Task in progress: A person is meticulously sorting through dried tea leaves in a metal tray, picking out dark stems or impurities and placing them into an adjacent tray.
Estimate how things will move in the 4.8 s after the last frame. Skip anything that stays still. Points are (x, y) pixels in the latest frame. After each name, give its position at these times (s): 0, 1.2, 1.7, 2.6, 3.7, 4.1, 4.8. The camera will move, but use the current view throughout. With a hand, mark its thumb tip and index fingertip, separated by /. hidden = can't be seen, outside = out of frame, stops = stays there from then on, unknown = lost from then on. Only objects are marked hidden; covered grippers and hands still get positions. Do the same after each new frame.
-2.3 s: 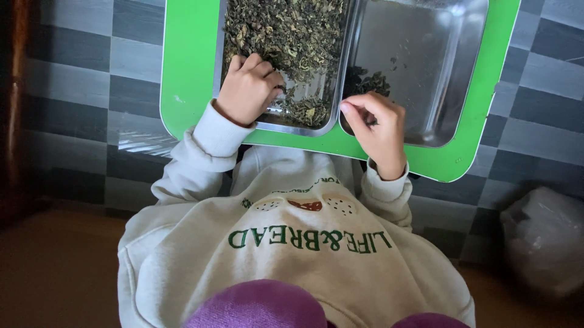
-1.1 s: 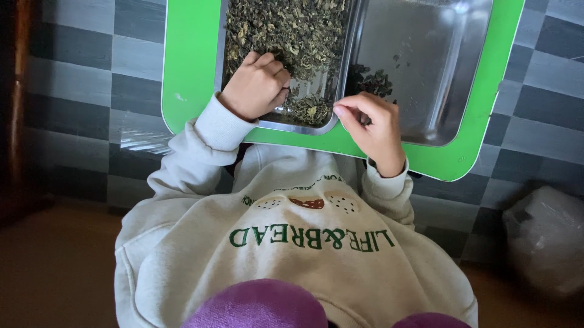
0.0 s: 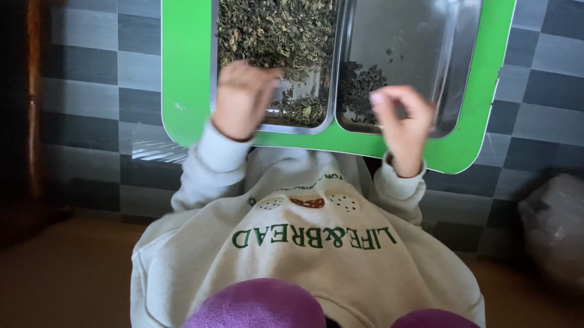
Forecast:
left hand: (280, 79)/(277, 82) (271, 108)/(270, 96) (277, 103)/(270, 96) (275, 90)/(270, 90) (329, 85)/(325, 87) (331, 70)/(326, 61) (220, 86)/(221, 90)
right hand: (376, 92)/(374, 93) (287, 100)/(287, 93) (290, 96)/(289, 90) (288, 94)/(290, 90) (395, 73)/(391, 71) (405, 76)/(404, 74) (280, 107)/(276, 84)

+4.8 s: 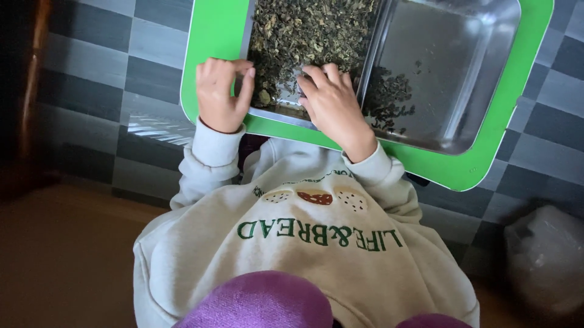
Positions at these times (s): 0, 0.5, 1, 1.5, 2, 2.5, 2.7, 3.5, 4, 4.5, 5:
left hand: (250, 69)/(248, 73) (251, 71)/(250, 74) (254, 72)/(252, 77) (273, 80)/(272, 84) (303, 97)/(299, 96) (323, 91)/(327, 90) (323, 84)/(329, 83) (301, 80)/(309, 79) (251, 79)/(257, 77) (259, 97)/(259, 82) (284, 73)/(284, 49)
right hand: (302, 101)/(301, 76) (308, 102)/(295, 91) (313, 92)/(304, 89) (317, 87)/(319, 88) (376, 73)/(374, 71) (419, 83)/(418, 80) (421, 84)/(421, 81) (439, 90)/(440, 86) (436, 88)/(431, 84) (424, 91)/(417, 87) (417, 92)/(412, 88)

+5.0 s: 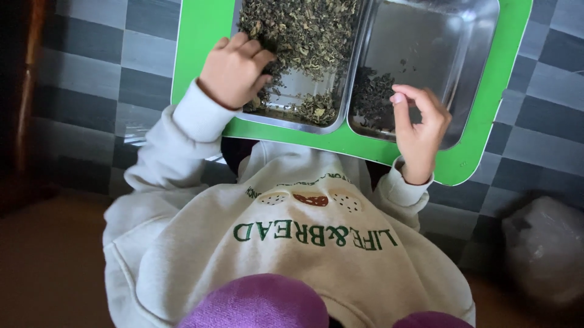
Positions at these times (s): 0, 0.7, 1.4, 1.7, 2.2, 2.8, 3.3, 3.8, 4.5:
left hand: (271, 79)/(271, 56) (273, 83)/(282, 64) (264, 92)/(272, 75) (270, 88)/(270, 79) (274, 86)/(273, 77) (268, 82)/(268, 73) (275, 103)/(276, 92) (279, 104)/(276, 97) (275, 101)/(271, 96)
right hand: (399, 92)/(394, 88) (391, 96)/(386, 91) (382, 100)/(377, 96) (351, 104)/(346, 99) (291, 97)/(293, 84) (304, 90)/(302, 81) (304, 88)/(301, 86) (327, 93)/(322, 90) (357, 110)/(353, 108)

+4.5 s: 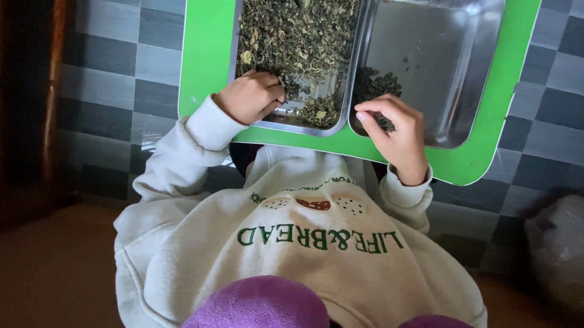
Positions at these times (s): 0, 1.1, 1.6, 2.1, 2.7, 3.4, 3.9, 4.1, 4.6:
dark tea leaf clump: hidden hidden hidden hidden hidden (300, 89) (293, 86) (288, 79) hidden
left hand: (281, 104)/(277, 99) (312, 58)/(310, 63) (292, 84)/(298, 83) (292, 79)/(292, 76) (287, 85)/(290, 75) (296, 91)/(304, 83) (295, 91)/(294, 82) (299, 81)/(297, 74) (377, 92)/(387, 85)
right hand: (360, 111)/(356, 108) (399, 116)/(397, 114) (311, 93)/(311, 89) (309, 88)/(312, 92) (309, 88)/(310, 89) (375, 83)/(376, 82) (423, 87)/(417, 81) (430, 91)/(423, 86) (444, 101)/(438, 97)

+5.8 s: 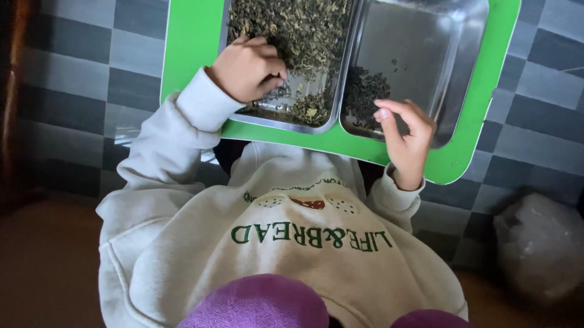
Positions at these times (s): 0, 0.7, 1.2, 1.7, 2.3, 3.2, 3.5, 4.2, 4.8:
dried tea leaf with stem: hidden (276, 89) (283, 103) (304, 105) (346, 99) hidden hidden hidden hidden
left hand: (280, 80)/(282, 77) (273, 90)/(277, 84) (288, 104)/(284, 102) (303, 106)/(307, 101) (348, 106)/(346, 98) (251, 89)/(239, 79) (273, 93)/(272, 82) (246, 67)/(239, 60) (224, 73)/(231, 73)
right hand: (383, 107)/(378, 102) (354, 109)/(348, 106) (309, 114)/(306, 106) (308, 108)/(312, 103) (352, 102)/(352, 97) (409, 91)/(394, 100) (374, 103)/(372, 113) (295, 96)/(279, 83) (292, 99)/(266, 85)

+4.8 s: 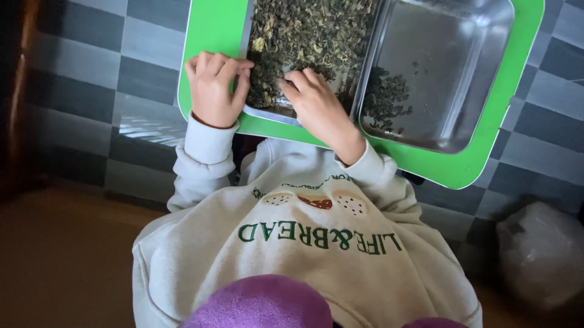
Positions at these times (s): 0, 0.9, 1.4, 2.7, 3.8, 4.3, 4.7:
thin dark tea stem: hidden hidden hidden hidden (297, 76) (346, 86) (383, 94)
left hand: (243, 66)/(249, 66) (289, 61)/(291, 61) (289, 67)/(290, 64) (292, 70)/(292, 73) (296, 74)/(293, 70) (370, 97)/(367, 95) (381, 101)/(384, 88)
right hand: (307, 96)/(282, 81) (316, 88)/(300, 67) (319, 79)/(311, 70) (326, 74)/(323, 77) (352, 72)/(347, 66) (419, 97)/(419, 82) (447, 102)/(443, 94)

